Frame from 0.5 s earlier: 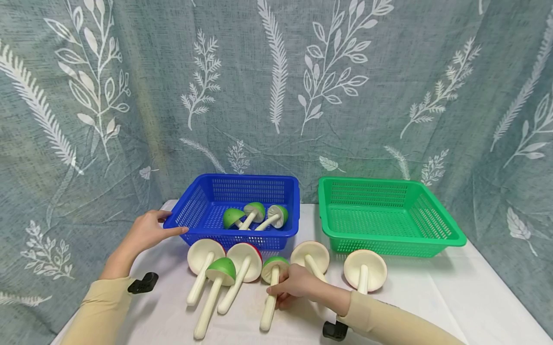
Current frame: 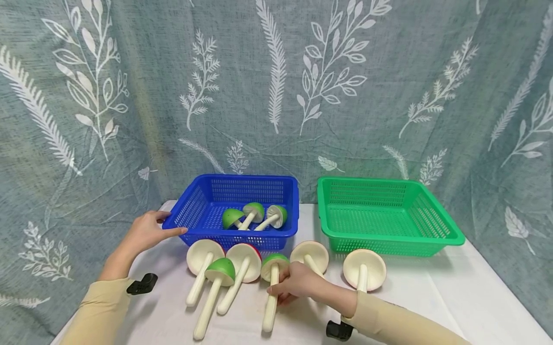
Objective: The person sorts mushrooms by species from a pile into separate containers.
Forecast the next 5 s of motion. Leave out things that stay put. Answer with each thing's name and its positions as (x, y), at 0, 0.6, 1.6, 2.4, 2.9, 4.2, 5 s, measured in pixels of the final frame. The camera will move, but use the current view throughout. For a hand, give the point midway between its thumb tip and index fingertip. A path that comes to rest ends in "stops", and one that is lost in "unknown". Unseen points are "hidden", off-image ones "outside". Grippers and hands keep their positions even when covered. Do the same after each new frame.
green-capped toy mushroom: (274, 281) (274, 266) (262, 235) (261, 201) (267, 202) stops
right hand: (261, 288) (260, 275) (250, 244) (250, 207) (258, 199) (256, 203) (236, 246)

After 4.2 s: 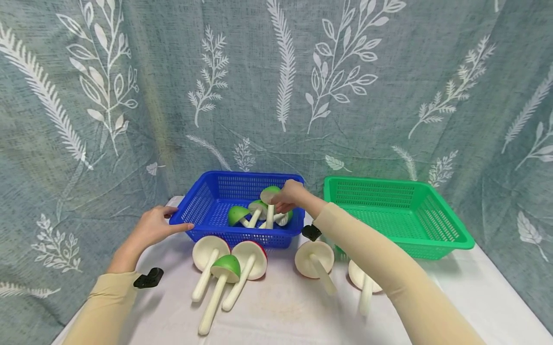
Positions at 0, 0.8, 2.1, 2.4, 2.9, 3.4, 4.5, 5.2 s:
green-capped toy mushroom: (219, 286) (219, 286) (220, 285) (220, 284) (220, 284) (222, 283) (226, 263) (223, 223)
right hand: (262, 201) (242, 243) (210, 294) (212, 290) (211, 287) (212, 286) (218, 266) (214, 225)

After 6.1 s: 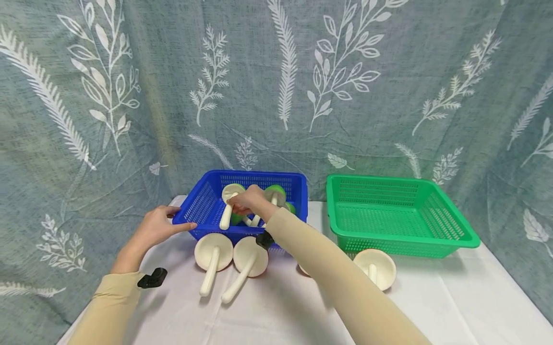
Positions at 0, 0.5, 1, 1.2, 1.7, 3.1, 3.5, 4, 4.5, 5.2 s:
left hand: (181, 214) (181, 215) (181, 215) (181, 215) (181, 215) (200, 208) (216, 212) (231, 221) (238, 231) (230, 250)
right hand: (222, 202) (225, 199) (234, 200) (234, 202) (241, 204) (304, 208) (336, 212) (372, 217) (403, 223) (415, 232)

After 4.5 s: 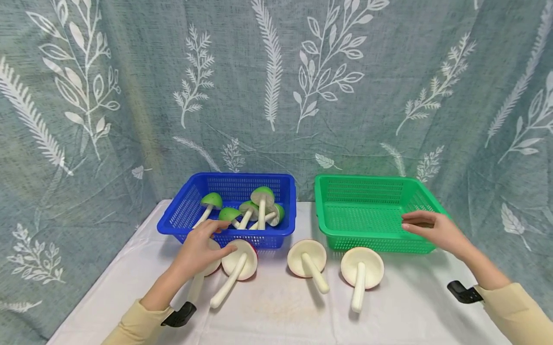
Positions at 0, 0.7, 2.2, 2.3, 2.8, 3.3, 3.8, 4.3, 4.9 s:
red-capped toy mushroom: (202, 271) (202, 271) (200, 268) (199, 268) (200, 269) (205, 266) (219, 253) (252, 232) (286, 212)
left hand: (225, 234) (218, 254) (192, 272) (192, 273) (196, 271) (201, 267) (213, 256) (245, 237) (279, 216)
right hand: (389, 221) (400, 229) (414, 234) stops

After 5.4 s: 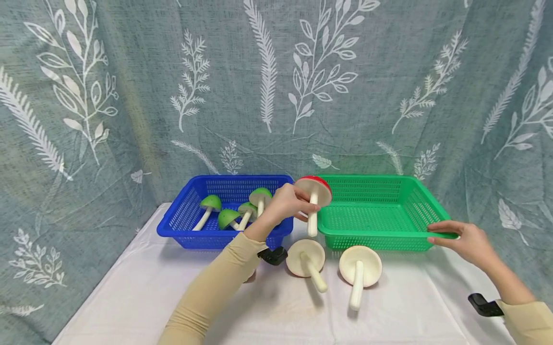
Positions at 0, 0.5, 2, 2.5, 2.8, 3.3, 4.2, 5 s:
red-capped toy mushroom: (313, 200) (338, 198) (349, 218) (341, 218) stops
red-capped toy mushroom: (251, 276) (251, 276) (251, 276) (251, 276) (251, 276) (251, 276) (251, 276) (229, 267)
left hand: (306, 206) (328, 204) (328, 215) (319, 209) (298, 212) (259, 236) (217, 270) (225, 274)

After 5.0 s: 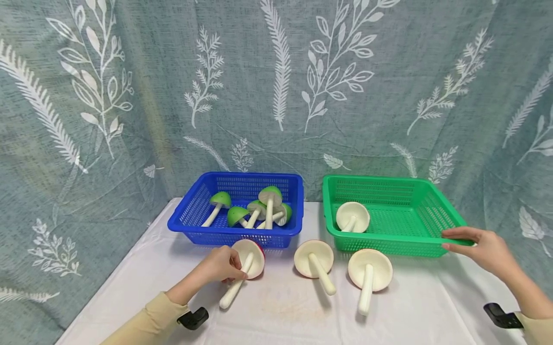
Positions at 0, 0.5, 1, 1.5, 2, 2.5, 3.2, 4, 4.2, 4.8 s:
red-capped toy mushroom: (245, 268) (243, 272) (252, 265) (273, 258) (307, 238) (332, 211) (362, 193) (370, 205) (369, 207) (405, 226)
left hand: (233, 271) (234, 272) (243, 265) (263, 259) (296, 240) (321, 215) (351, 193) (355, 199) (354, 202) (355, 208)

